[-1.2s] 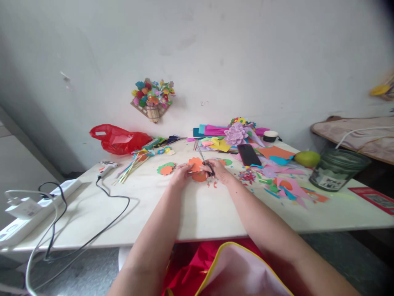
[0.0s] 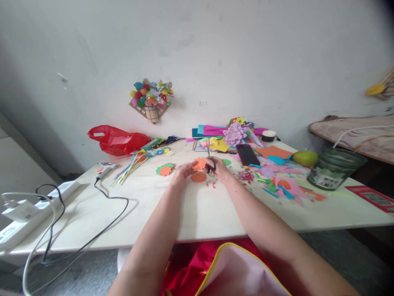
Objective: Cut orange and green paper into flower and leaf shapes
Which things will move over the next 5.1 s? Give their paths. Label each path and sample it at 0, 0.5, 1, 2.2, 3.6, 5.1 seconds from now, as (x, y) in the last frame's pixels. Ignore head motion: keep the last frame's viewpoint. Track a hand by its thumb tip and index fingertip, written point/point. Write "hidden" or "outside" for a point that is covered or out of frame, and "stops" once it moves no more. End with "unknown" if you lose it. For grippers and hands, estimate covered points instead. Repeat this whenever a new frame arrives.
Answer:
orange scalloped paper flower: (199, 164) (195, 165) (191, 164) (189, 166) (188, 166) (186, 165)
black-handled scissors: (209, 159) (207, 161) (202, 166) (201, 167) stops
left hand: (194, 165)/(196, 164) (196, 165)/(192, 162) (192, 161)/(186, 165) (190, 163)/(184, 165) stops
right hand: (203, 159)/(205, 161) (200, 163)/(203, 164) (196, 168)/(201, 171) (195, 170)/(201, 175) (195, 172)/(201, 176) (194, 175)/(200, 175)

